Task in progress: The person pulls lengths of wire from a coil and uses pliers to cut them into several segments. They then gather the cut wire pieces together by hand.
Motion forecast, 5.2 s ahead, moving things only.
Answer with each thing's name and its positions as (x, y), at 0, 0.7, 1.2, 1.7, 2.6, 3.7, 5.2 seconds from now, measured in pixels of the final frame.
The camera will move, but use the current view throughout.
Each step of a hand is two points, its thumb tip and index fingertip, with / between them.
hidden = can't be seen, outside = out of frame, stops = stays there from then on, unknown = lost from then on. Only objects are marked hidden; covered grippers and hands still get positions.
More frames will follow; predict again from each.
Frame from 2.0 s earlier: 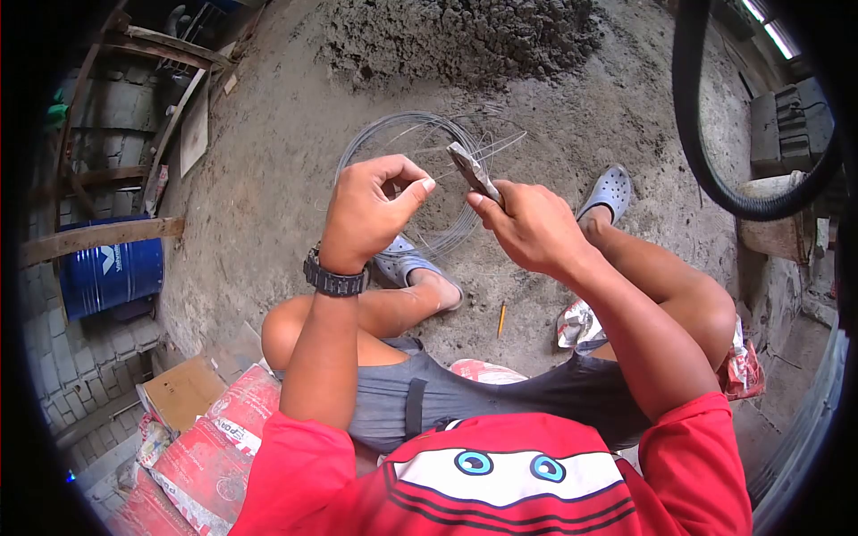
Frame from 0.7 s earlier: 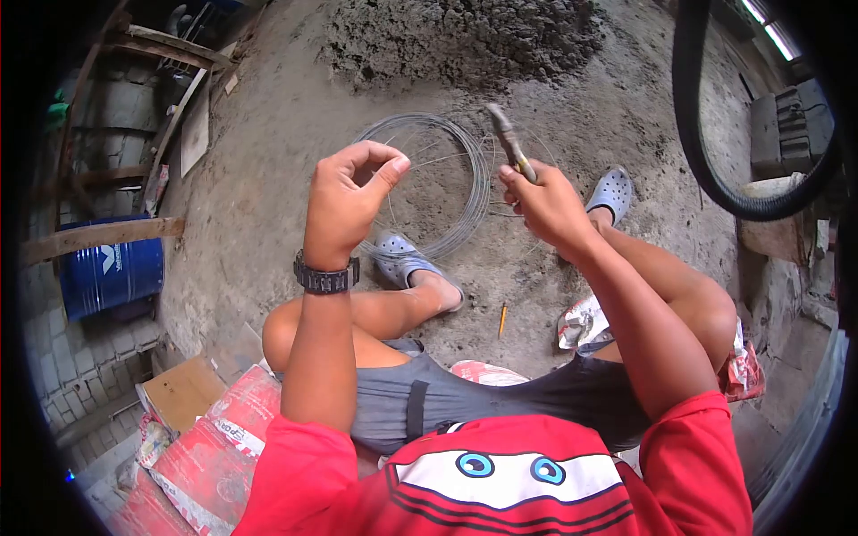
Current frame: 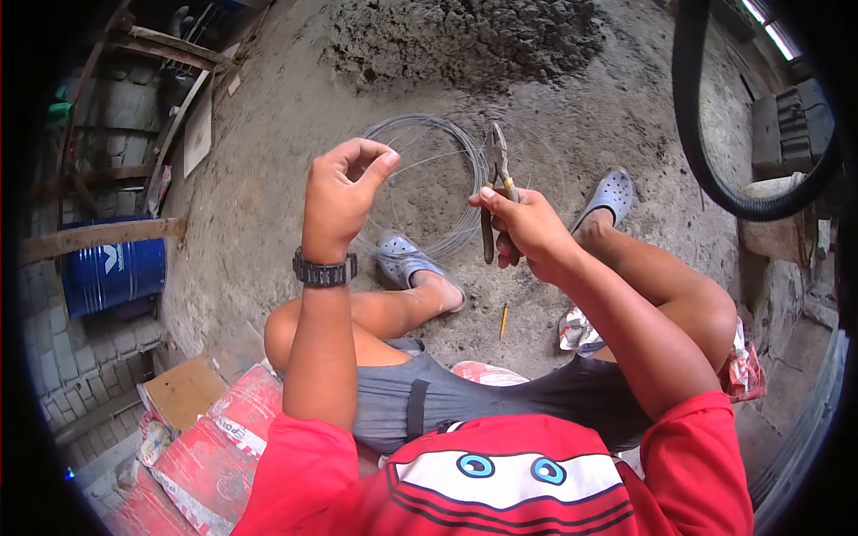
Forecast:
metal pliers: (500, 184) (465, 195) (502, 145) (489, 160) (481, 190) (490, 160) (476, 179)
length of thin steel wire: (422, 162) (428, 160) (433, 154) (435, 144) (429, 162) (442, 154) (443, 169)
left hand: (395, 154)/(391, 155) (416, 163)/(411, 167) (404, 156)/(404, 157) (405, 156)/(406, 153) (404, 159)/(408, 159) (422, 165)/(418, 169) (427, 174)/(424, 176)
right hand: (484, 196)/(478, 209) (464, 212)/(469, 224) (502, 167)/(503, 179) (495, 188)/(503, 192) (480, 183)/(471, 225) (483, 170)/(488, 185) (476, 197)/(490, 202)

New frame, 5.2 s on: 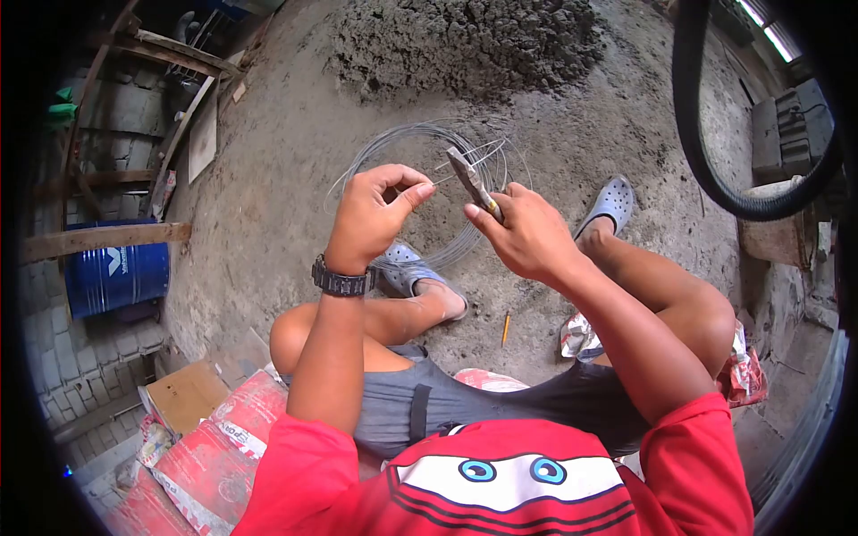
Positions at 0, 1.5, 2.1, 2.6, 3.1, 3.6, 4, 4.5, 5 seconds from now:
metal pliers: (477, 189) (526, 159) (553, 190) (489, 189) (473, 198) (483, 212) (473, 211) (506, 176) (481, 189)
length of thin steel wire: (445, 180) (463, 143) (425, 134) (458, 153) (460, 161) (444, 167) (436, 180) (460, 176) (460, 182)
left hand: (430, 184)/(427, 186) (401, 168)/(393, 173) (389, 164)/(384, 169) (420, 174)/(421, 173) (427, 182)/(432, 173) (427, 175)/(424, 175) (428, 182)/(424, 185) (438, 184)/(431, 186) (447, 187)/(442, 189)
right hand: (477, 207)/(491, 212) (512, 173)/(516, 176) (541, 167)/(525, 174) (484, 204)/(491, 214) (473, 215)/(486, 217) (470, 218)/(471, 240) (462, 211)/(454, 242) (497, 177)/(498, 198) (476, 205)/(499, 224)

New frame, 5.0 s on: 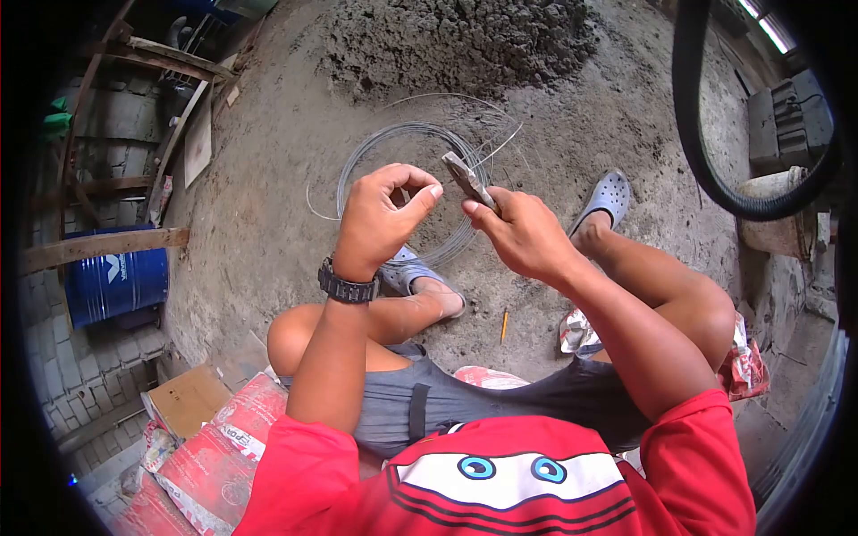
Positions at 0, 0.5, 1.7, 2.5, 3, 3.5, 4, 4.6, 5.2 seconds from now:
metal pliers: (472, 186) (474, 191) (469, 180) (467, 189) (481, 189) (503, 173) (478, 199) (465, 191) (456, 199)
length of thin steel wire: (450, 180) (449, 180) (439, 166) (430, 156) (416, 154) (410, 149) (421, 148) (444, 155) (445, 155)
left hand: (437, 186)/(432, 187) (433, 186)/(429, 186) (422, 179)/(420, 180) (405, 173)/(403, 173) (381, 170)/(379, 170) (377, 168)/(374, 171) (390, 168)/(387, 171) (411, 174)/(409, 175) (418, 174)/(412, 177)
right hand: (468, 202)/(491, 221) (470, 212)/(479, 213) (471, 198)/(488, 209) (463, 208)/(452, 193) (485, 181)/(462, 200) (493, 173)/(488, 181) (471, 211)/(471, 218) (471, 212)/(485, 215) (464, 224)/(480, 227)

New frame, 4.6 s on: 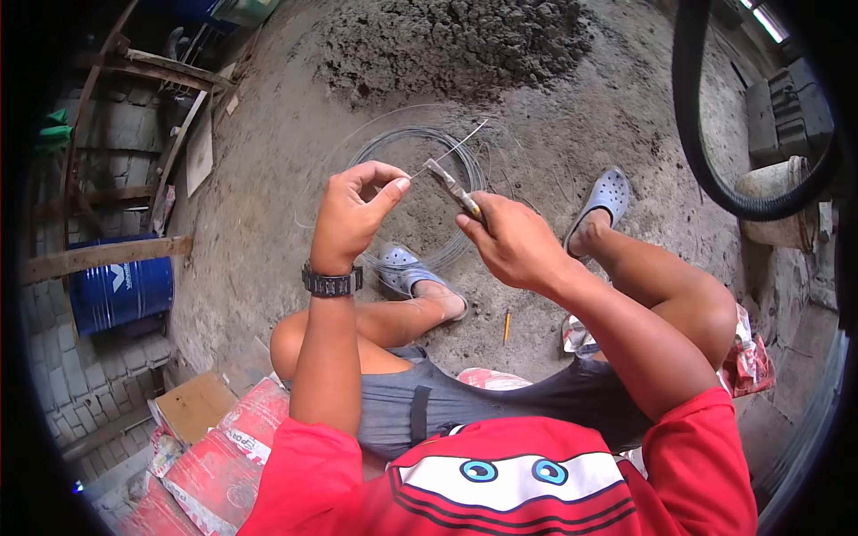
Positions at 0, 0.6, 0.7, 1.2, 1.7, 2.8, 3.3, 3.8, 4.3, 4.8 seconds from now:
metal pliers: (459, 194) (450, 203) (450, 202) (452, 206) (446, 228) (467, 196) (463, 190) (467, 191) (462, 196) (462, 196)
length of thin steel wire: (437, 159) (438, 160) (439, 157) (441, 161) (406, 183) (434, 186) (425, 176) (428, 182) (423, 181) (417, 167)
right hand: (465, 215)/(480, 218) (459, 228)/(475, 229) (459, 227)/(474, 228) (452, 229)/(468, 232) (441, 239)/(426, 248) (464, 205)/(480, 218) (453, 206)/(456, 223) (455, 219)/(476, 233) (462, 215)/(478, 228) (460, 210)/(451, 217)

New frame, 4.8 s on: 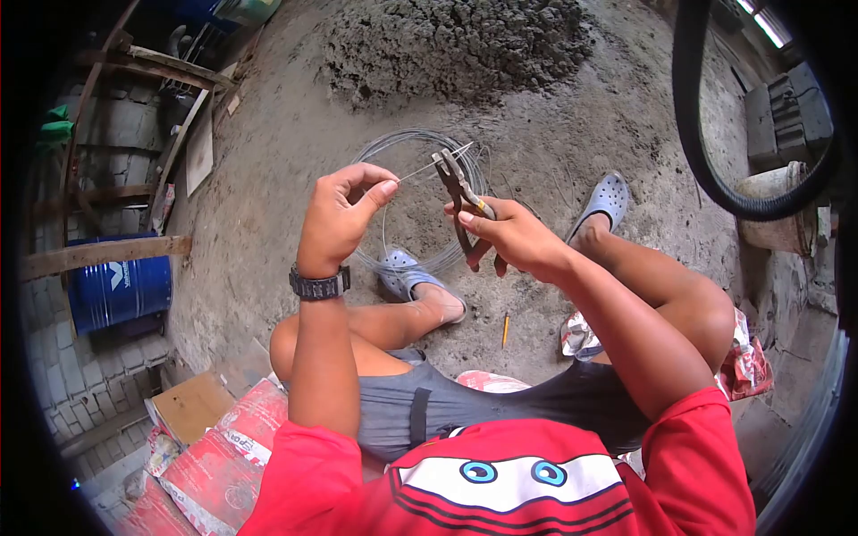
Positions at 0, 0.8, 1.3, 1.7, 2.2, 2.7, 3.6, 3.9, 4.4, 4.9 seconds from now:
metal pliers: (464, 200) (496, 176) (470, 204) (454, 201) (456, 201) (453, 203) (533, 130) (479, 181) (466, 200) (458, 201)
length of thin steel wire: (420, 170) (393, 160) (412, 160) (430, 164) (423, 168) (429, 166) (426, 155) (423, 177) (426, 188) (417, 187)
left hand: (394, 182)/(394, 183) (358, 174)/(354, 179) (382, 176)/(380, 177) (408, 177)/(405, 179) (404, 180)/(403, 178) (408, 182)/(409, 175) (382, 186)/(380, 186) (396, 188)/(394, 189) (411, 192)/(407, 194) (402, 191)/(398, 195)
right hand: (461, 213)/(452, 220) (489, 177)/(485, 202) (462, 217)/(467, 231) (457, 224)/(472, 230) (458, 225)/(471, 230) (455, 227)/(468, 232) (520, 125)/(493, 141) (470, 189)/(470, 197) (461, 220)/(467, 219) (451, 229)/(451, 231)

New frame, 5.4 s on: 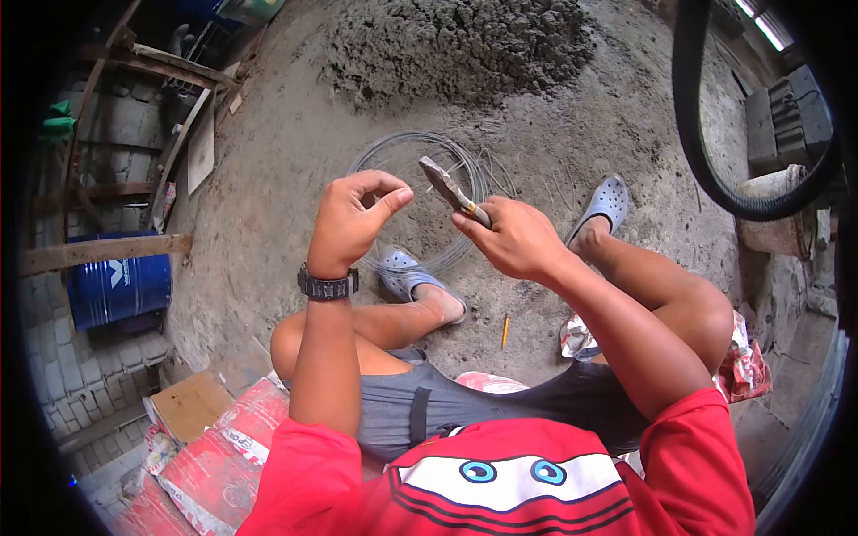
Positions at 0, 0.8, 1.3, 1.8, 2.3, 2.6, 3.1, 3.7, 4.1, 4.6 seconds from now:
metal pliers: (457, 197) (456, 195) (454, 198) (451, 203) (491, 165) (504, 203) (457, 218) (460, 192) (454, 197) (453, 198)
length of thin steel wire: (421, 188) (409, 176) (404, 181) (399, 172) (375, 181) (385, 158) (428, 169) (434, 172) (444, 167) (444, 168)
left hand: (408, 189)/(403, 192) (396, 184)/(393, 186) (393, 186)/(393, 187) (387, 180)/(388, 181) (360, 172)/(357, 176) (365, 167)/(361, 173) (405, 180)/(403, 183) (409, 185)/(408, 184) (414, 183)/(419, 180) (412, 187)/(419, 178)
right hand: (459, 214)/(473, 230) (463, 226)/(447, 201) (479, 241)/(440, 192) (470, 241)/(439, 195) (498, 184)/(496, 154) (507, 211)/(497, 210) (460, 232)/(455, 221) (474, 219)/(476, 205) (469, 227)/(467, 207) (465, 228)/(465, 212)

